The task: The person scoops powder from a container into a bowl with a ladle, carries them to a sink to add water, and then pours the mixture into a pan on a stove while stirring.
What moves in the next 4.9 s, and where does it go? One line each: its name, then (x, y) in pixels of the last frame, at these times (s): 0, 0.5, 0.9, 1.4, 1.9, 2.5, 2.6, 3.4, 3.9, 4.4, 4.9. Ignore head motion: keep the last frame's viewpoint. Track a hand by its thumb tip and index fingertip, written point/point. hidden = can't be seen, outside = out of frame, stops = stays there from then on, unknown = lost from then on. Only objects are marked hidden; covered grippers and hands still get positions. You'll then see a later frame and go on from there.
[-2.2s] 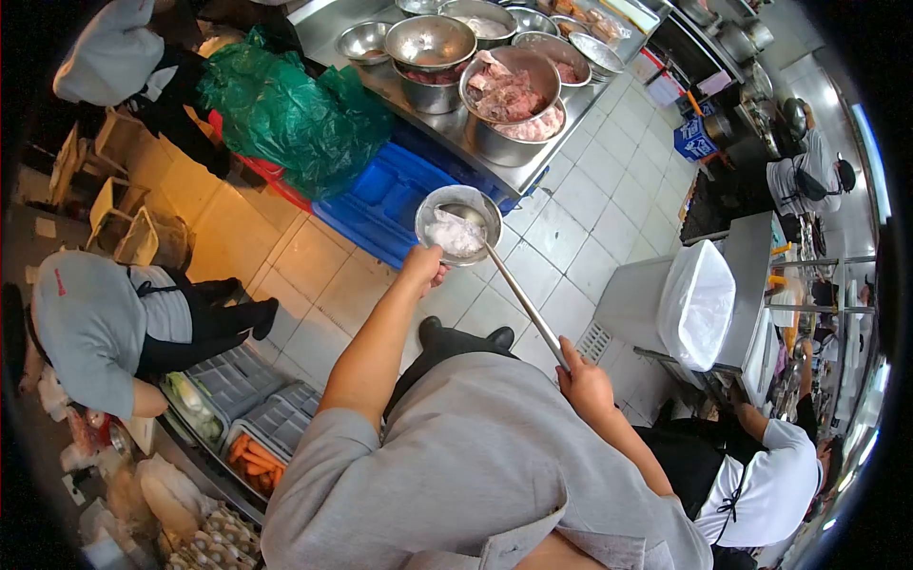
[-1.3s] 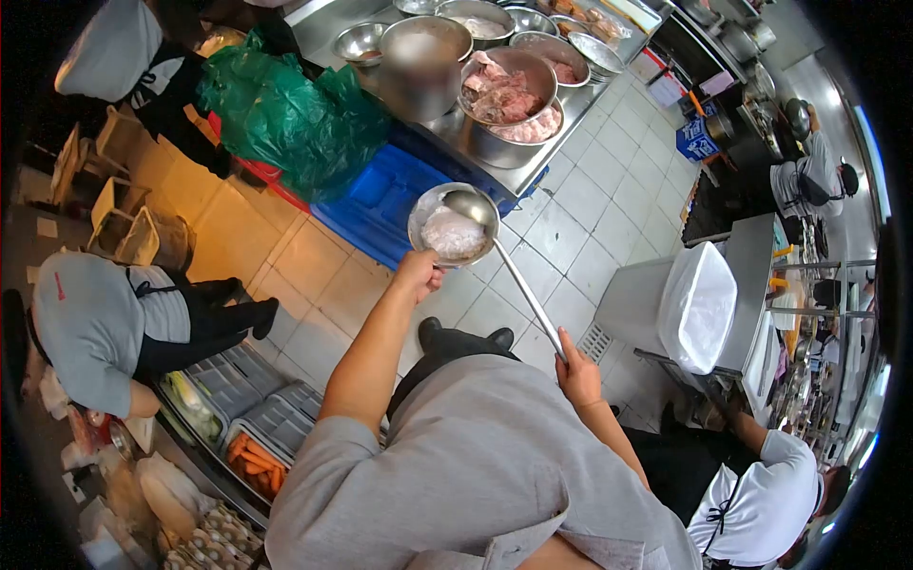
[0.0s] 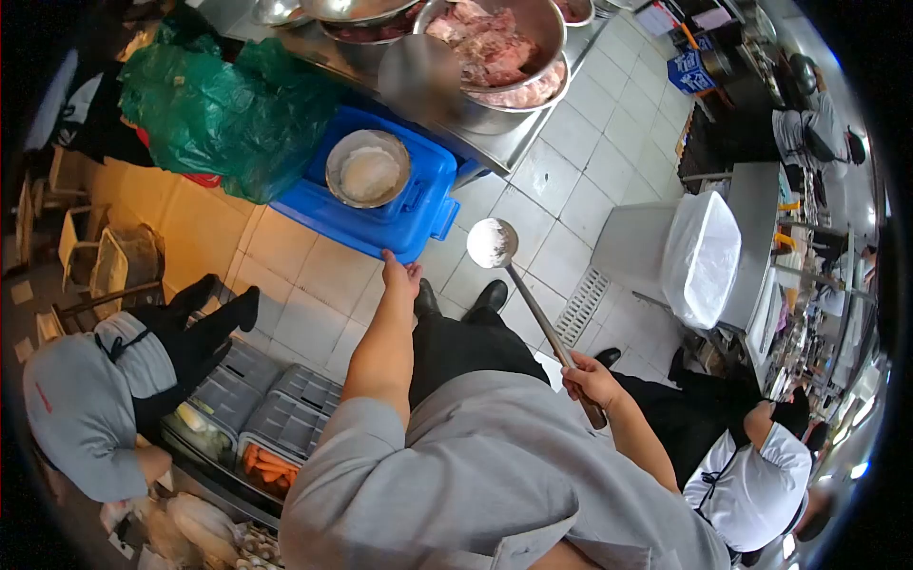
small steel bowl of white powder: (367, 168) (367, 168) (367, 168) (367, 168) (367, 168) (367, 168) (367, 168) (367, 168) (367, 168) (367, 168) (364, 191)
long steel ladle with wooden grip: (531, 302) (469, 279) (463, 270) (455, 258) (448, 248) (467, 272) (461, 274) (471, 280) (527, 301) (544, 303) (493, 276)
blue plastic container lid: (368, 188) (379, 185) (399, 189) (389, 187) (387, 186) (386, 189) (387, 189) (378, 188) (373, 188) (367, 186) (366, 183)
left hand: (382, 247)/(404, 252) (368, 245)/(394, 244) (372, 249)/(393, 246) (371, 248)/(393, 249) (370, 247)/(392, 252) (372, 246)/(393, 253) (372, 248)/(393, 256) (372, 249)/(394, 255) (376, 246)/(395, 257) (383, 220)/(384, 227) (353, 208)/(359, 210)
right hand: (563, 367)/(556, 358) (503, 334)/(496, 326) (414, 246)/(419, 246) (400, 243)/(403, 243) (453, 255)/(458, 266) (474, 303)/(468, 295) (470, 303)/(461, 292) (489, 317)/(476, 307) (559, 355)/(543, 339) (592, 377)/(574, 356) (541, 366)/(528, 322)

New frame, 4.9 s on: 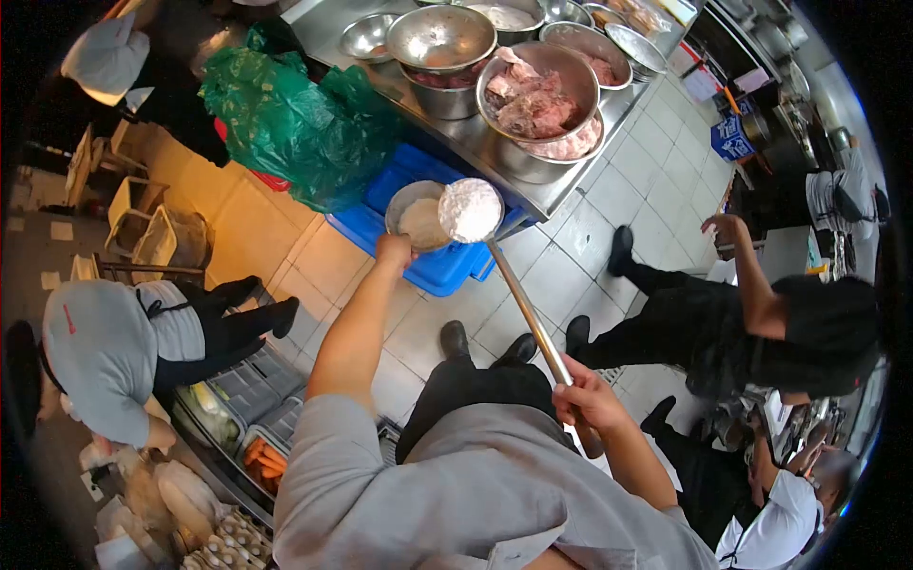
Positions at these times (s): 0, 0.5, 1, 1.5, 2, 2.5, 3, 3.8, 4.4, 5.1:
small steel bowl of white powder: (419, 217) (432, 221) (481, 222) (552, 249) (668, 338) (699, 505) (700, 553) outside outside outside
long steel ladle with wooden grip: (522, 302) (516, 280) (543, 284) (574, 306) (645, 382) (656, 508) (642, 541) outside outside outside
left hand: (406, 233)/(411, 237) (416, 237)/(424, 240) (447, 239)/(455, 243) (503, 259)/(509, 261) (609, 323)/(612, 323) (665, 476)/(666, 473) (683, 528)/(681, 526) outside outside outside
right hand: (555, 388)/(549, 350) (546, 363)/(553, 331) (563, 362)/(573, 348) (577, 393)/(589, 385) (607, 464)/(614, 462) (607, 548)/(609, 550) (604, 565)/(600, 569) outside outside outside

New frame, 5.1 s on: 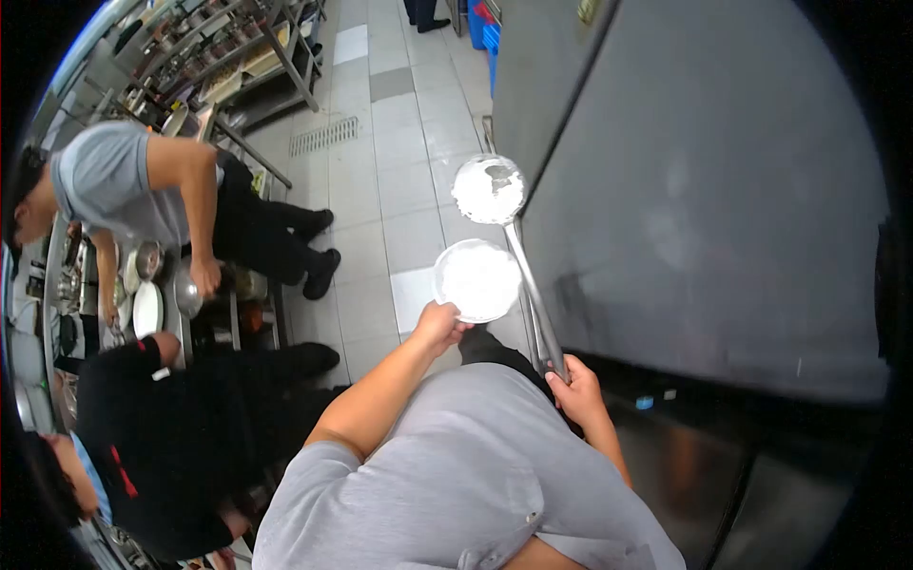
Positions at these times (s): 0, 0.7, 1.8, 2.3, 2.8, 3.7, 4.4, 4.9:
small steel bowl of white powder: (476, 281) (295, 125) (311, 6) outside outside outside outside outside
long steel ladle with wooden grip: (526, 278) (351, 72) outside outside outside outside outside outside
left hand: (457, 309)/(464, 305) (290, 142)/(296, 143) (309, 10)/(312, 10) outside outside outside outside outside
right hand: (551, 373)/(554, 369) (387, 90)/(395, 89) outside outside outside outside outside outside

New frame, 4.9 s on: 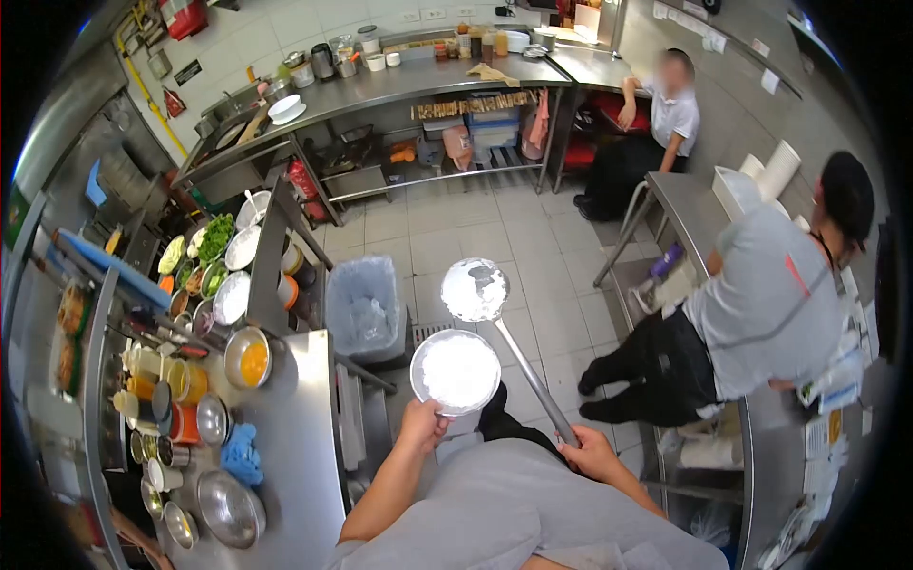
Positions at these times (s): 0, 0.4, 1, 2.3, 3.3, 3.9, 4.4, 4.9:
small steel bowl of white powder: (455, 372) (397, 253) (331, 155) (223, 172) (212, 133) (216, 126) (229, 118) (227, 118)
long steel ladle with wooden grip: (521, 359) (433, 203) (357, 118) (230, 121) (226, 94) (217, 104) (207, 110) (210, 115)
chrome faucet handle: hidden hidden hidden (217, 89) (227, 100) (242, 108) stops
left hand: (438, 402)/(443, 399) (391, 276)/(394, 275) (327, 167)/(331, 168) (225, 172)/(230, 172) (205, 138)/(207, 139) (209, 133)/(211, 134) (225, 123)/(227, 123) (223, 125)/(225, 125)
right hand: (559, 444)/(557, 438) (491, 244)/(489, 243) (388, 129)/(386, 130) (244, 119)/(243, 124) (225, 100)/(227, 102) (210, 112)/(213, 113) (201, 118)/(202, 120) (204, 125)/(207, 125)

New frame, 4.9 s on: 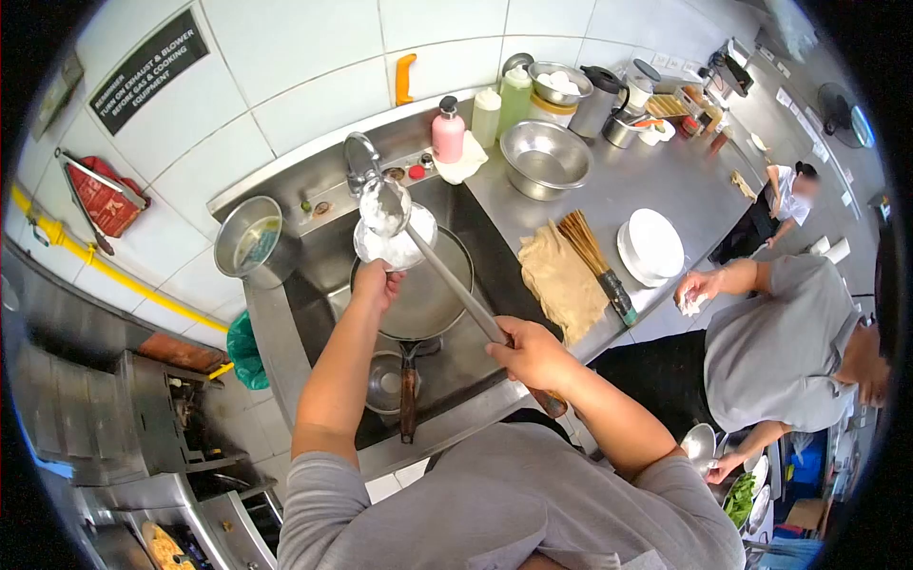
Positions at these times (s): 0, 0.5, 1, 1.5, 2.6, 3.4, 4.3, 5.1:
small steel bowl of white powder: (395, 237) (370, 278) (341, 391) (309, 400) (279, 386) (274, 390) stops
long steel ladle with wooden grip: (451, 279) (482, 366) (462, 461) (395, 490) (336, 469) (332, 458) (336, 464) (339, 443)
left hand: (388, 262)/(393, 261) (363, 307)/(364, 309) (337, 428)/(341, 433) (307, 430)/(313, 432) (279, 409)/(285, 410) (270, 415)/(280, 418) (270, 420)/(279, 421) (273, 415)/(285, 411)
right hand: (491, 346)/(497, 339) (507, 422)/(508, 420) (524, 508)/(517, 498) (464, 537)/(463, 524) (399, 533)/(387, 513) (397, 528)/(388, 516) (403, 536)/(396, 509) (404, 513)/(399, 485)

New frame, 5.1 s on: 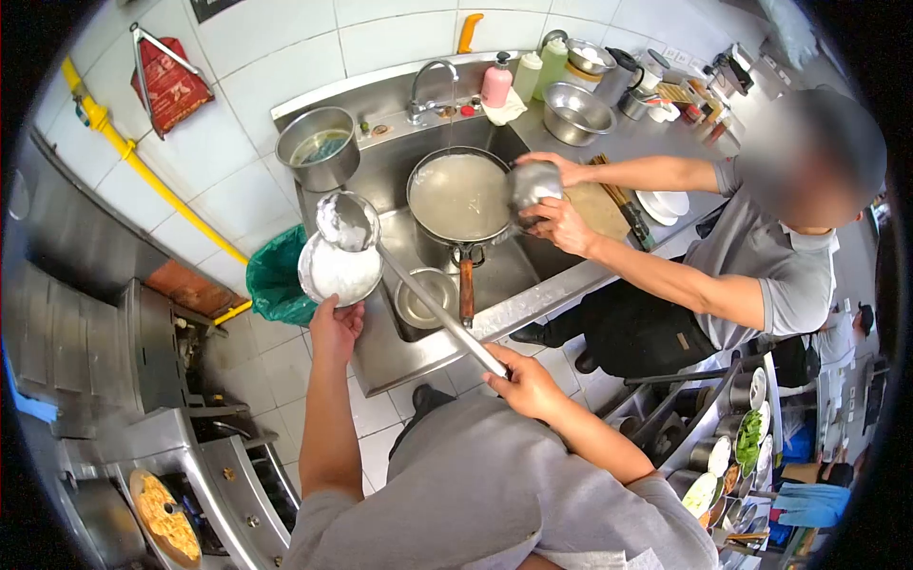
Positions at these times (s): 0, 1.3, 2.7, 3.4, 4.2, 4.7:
small steel bowl of white powder: (340, 268) (445, 147) (451, 120) (451, 130) stops
long steel ladle with wooden grip: (422, 294) (514, 146) (500, 135) (505, 140) (519, 156) (514, 163)
left hand: (333, 290)/(344, 290) (441, 166)/(443, 166) (445, 140)/(449, 137) (446, 153)/(448, 150) (444, 155)/(447, 151) (453, 157)/(455, 151)
right hand: (485, 373)/(481, 341) (548, 184)/(536, 184) (558, 205)/(541, 168) (563, 214)/(548, 176) (577, 220)/(560, 188) (541, 232)/(547, 202)

